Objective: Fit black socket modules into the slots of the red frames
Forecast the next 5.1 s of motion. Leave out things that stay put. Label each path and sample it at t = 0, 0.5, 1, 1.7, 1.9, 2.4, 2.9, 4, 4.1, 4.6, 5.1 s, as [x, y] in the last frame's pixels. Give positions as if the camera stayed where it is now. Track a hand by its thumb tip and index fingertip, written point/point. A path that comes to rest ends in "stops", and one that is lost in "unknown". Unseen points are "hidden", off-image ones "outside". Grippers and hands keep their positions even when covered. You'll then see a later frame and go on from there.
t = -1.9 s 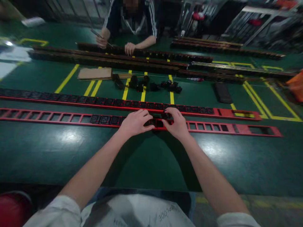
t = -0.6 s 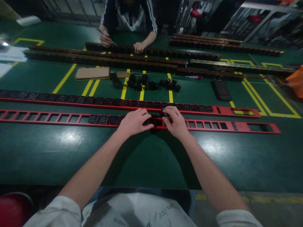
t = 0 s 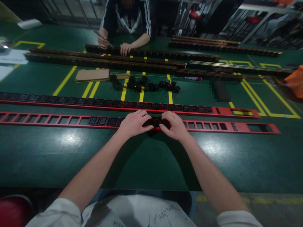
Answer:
black socket module: [164, 122] [163, 123] [162, 124] [161, 124] [161, 124] [160, 124] [161, 124] [156, 126] [156, 125] [156, 126] [148, 126]
left hand: [152, 126]/[150, 120] [152, 125]/[150, 119] [151, 125]/[149, 120] [152, 125]/[150, 119] [152, 125]/[150, 119] [152, 125]/[150, 119] [152, 126]/[149, 120] [155, 131]/[153, 123] [155, 131]/[153, 123] [153, 129]/[151, 124] [152, 129]/[151, 124]
right hand: [161, 124]/[161, 121] [162, 126]/[160, 123] [161, 126]/[158, 123] [160, 127]/[156, 123] [160, 127]/[156, 123] [160, 127]/[156, 124] [160, 127]/[157, 124] [156, 132]/[156, 122] [156, 133]/[155, 123] [154, 133]/[155, 123] [176, 95]/[176, 86]

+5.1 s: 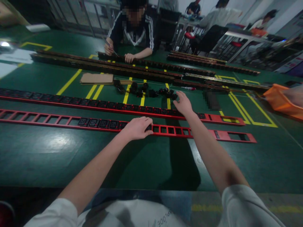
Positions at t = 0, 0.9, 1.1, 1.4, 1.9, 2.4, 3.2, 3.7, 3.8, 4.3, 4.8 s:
black socket module: [175, 96] [173, 114] [173, 115] [171, 118] [173, 114] [172, 118] [169, 121] [170, 122] [169, 121] [169, 122] [174, 121]
right hand: [175, 102]/[174, 95] [173, 118]/[174, 115] [171, 119]/[171, 111] [168, 121]/[168, 116] [171, 119]/[173, 114] [169, 121]/[169, 116] [166, 123]/[166, 119] [166, 124]/[168, 121] [166, 124]/[169, 122] [164, 124]/[166, 117] [167, 121]/[168, 118]

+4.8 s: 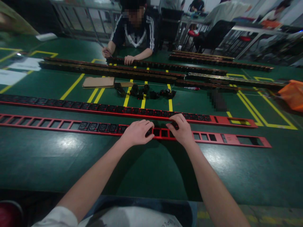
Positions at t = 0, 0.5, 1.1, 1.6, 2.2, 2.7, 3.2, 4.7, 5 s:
black socket module: [174, 124] [171, 123] [162, 130] [162, 130] [160, 132] stops
right hand: [167, 124]/[169, 121] [169, 125]/[166, 117] [159, 133]/[159, 126] [159, 134]/[159, 127] [157, 136]/[157, 129] [157, 136]/[154, 128] [157, 136]/[154, 127] [157, 136]/[155, 132] [157, 135]/[157, 133]

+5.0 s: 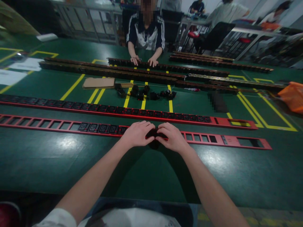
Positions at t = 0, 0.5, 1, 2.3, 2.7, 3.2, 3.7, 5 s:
black socket module: hidden hidden hidden [166, 113] [172, 115] [144, 103] [142, 105] [142, 105]
black socket module: hidden hidden hidden [163, 94] [163, 94] [163, 94] [159, 98] [174, 130]
right hand: [157, 136]/[157, 134] [159, 134]/[159, 135] [158, 134]/[159, 136] [165, 115]/[163, 108] [169, 118]/[169, 109] [140, 106]/[144, 102] [160, 102]/[157, 97] [167, 131]/[167, 124]

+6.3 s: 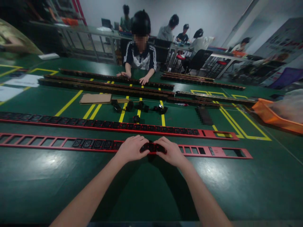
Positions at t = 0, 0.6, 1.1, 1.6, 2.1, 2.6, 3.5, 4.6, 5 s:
black socket module: [156, 108] [156, 108] [156, 108] [156, 108] [156, 108] [156, 108] [155, 107] [172, 145] [174, 147]
left hand: [148, 150]/[148, 144] [148, 150]/[148, 143] [148, 150]/[148, 144] [148, 150]/[148, 144] [149, 154]/[149, 143] [156, 150]/[157, 143] stops
right hand: [158, 151]/[154, 143] [160, 152]/[155, 141] [160, 152]/[156, 142] [160, 151]/[156, 143] [159, 151]/[156, 144] [161, 149]/[156, 145] [157, 108]/[154, 104] [170, 146]/[171, 141] [174, 147]/[173, 141]

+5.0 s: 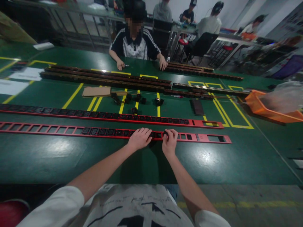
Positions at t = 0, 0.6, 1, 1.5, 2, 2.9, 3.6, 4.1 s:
black socket module: [166, 135] [164, 134] [163, 134] [161, 134] stops
right hand: [166, 135]/[165, 130] [162, 136]/[164, 132] [163, 136]/[162, 130] [161, 137]/[160, 130] [161, 140]/[158, 132] [161, 140]/[157, 133] [160, 140]/[157, 132] [161, 137]/[159, 133]

